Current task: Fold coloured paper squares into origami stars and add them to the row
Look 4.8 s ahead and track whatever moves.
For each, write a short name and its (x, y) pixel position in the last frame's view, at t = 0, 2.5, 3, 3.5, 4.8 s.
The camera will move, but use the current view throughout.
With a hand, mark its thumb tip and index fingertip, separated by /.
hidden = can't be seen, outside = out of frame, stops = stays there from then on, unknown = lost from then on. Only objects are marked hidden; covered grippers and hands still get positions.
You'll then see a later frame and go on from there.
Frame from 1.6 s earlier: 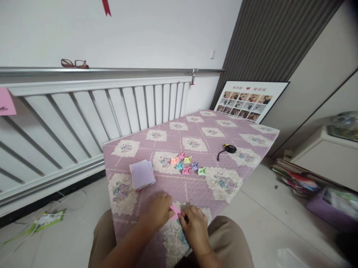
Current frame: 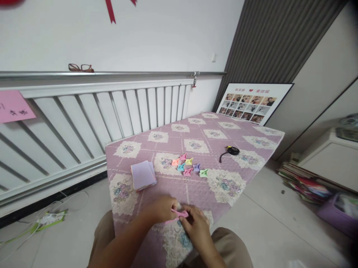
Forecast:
pink origami paper: (180, 214) (153, 236) (157, 219) (160, 217) (160, 220)
left hand: (175, 216)/(174, 214) (160, 236)/(163, 231) unknown
right hand: (183, 216)/(182, 208) (172, 236)/(167, 238) (169, 222)/(169, 222) (176, 224)/(175, 219) (179, 226)/(174, 223)

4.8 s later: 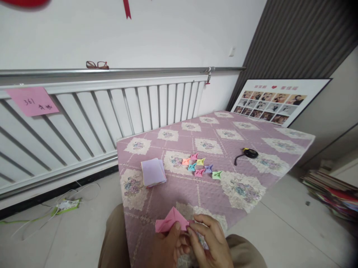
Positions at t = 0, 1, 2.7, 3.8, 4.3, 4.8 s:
pink origami paper: (172, 220) (172, 222) (177, 219) (172, 216) (168, 218) (165, 216)
left hand: (179, 222)/(186, 230) (182, 223)/(188, 233) (170, 217)/(176, 222) unknown
right hand: (192, 229)/(188, 225) (189, 228)/(186, 233) (192, 221)/(194, 236) (185, 220)/(187, 236) (181, 224)/(180, 237) (183, 223)/(183, 235)

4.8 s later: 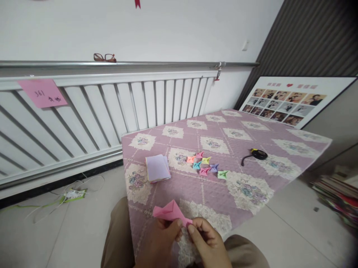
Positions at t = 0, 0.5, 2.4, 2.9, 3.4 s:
right hand: (189, 221)/(189, 233) (185, 226)/(185, 235) (185, 227)/(185, 236) (185, 227)/(184, 239) (183, 230)/(185, 228)

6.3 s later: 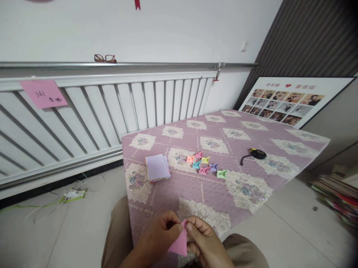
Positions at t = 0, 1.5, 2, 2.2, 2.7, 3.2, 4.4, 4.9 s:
pink origami paper: (180, 240) (179, 251) (182, 238) (183, 238) (181, 243) (189, 225) stops
left hand: (180, 226)/(178, 231) (181, 231)/(179, 236) (182, 222)/(178, 229) (181, 224)/(180, 229) (182, 219)/(181, 226) (184, 228)/(182, 233) (178, 228)/(177, 213) (179, 221)/(179, 219)
right hand: (185, 221)/(184, 228) (184, 222)/(185, 233) (185, 222)/(183, 229) (185, 221)/(187, 232) (185, 225)/(188, 240) (194, 215)/(193, 227) (202, 212)/(199, 214) (198, 213)/(199, 213)

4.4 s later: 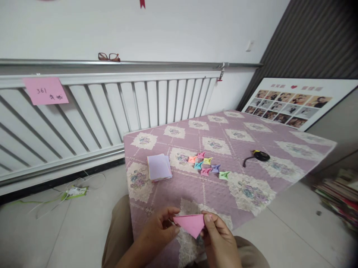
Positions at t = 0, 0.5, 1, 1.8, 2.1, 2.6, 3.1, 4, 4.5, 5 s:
pink origami paper: (191, 224) (192, 223) (190, 224) (189, 226) (190, 226) (192, 225) (191, 224) (173, 219) (176, 232) (178, 236)
right hand: (205, 213)/(201, 215) (200, 214)/(201, 214) (196, 214)/(198, 215) (194, 216)/(193, 218) (198, 216)/(199, 218) (205, 216)/(203, 216) (203, 217)/(200, 218) (182, 226)/(184, 234) (182, 220)/(182, 230) (181, 224)/(182, 231)

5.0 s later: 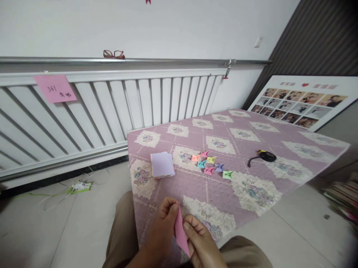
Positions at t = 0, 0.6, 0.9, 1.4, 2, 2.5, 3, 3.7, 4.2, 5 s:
pink origami paper: (181, 232) (181, 233) (181, 235) (179, 236) (177, 235) (183, 230) (185, 225) (187, 231) (186, 227) (184, 222)
left hand: (178, 204)/(178, 209) (180, 205)/(179, 210) (181, 205)/(179, 211) (182, 206)/(179, 213) (182, 210)/(182, 210) (181, 248)/(187, 229) (183, 223)/(175, 227) (184, 224)/(182, 208) unknown
right hand: (185, 220)/(185, 228) (183, 224)/(184, 233) (184, 228)/(185, 235) (184, 229)/(180, 236) (184, 239)/(179, 243) (190, 237)/(188, 243) (191, 224)/(196, 237) (188, 217)/(188, 226) (189, 215)/(189, 226) (191, 219)/(193, 219)

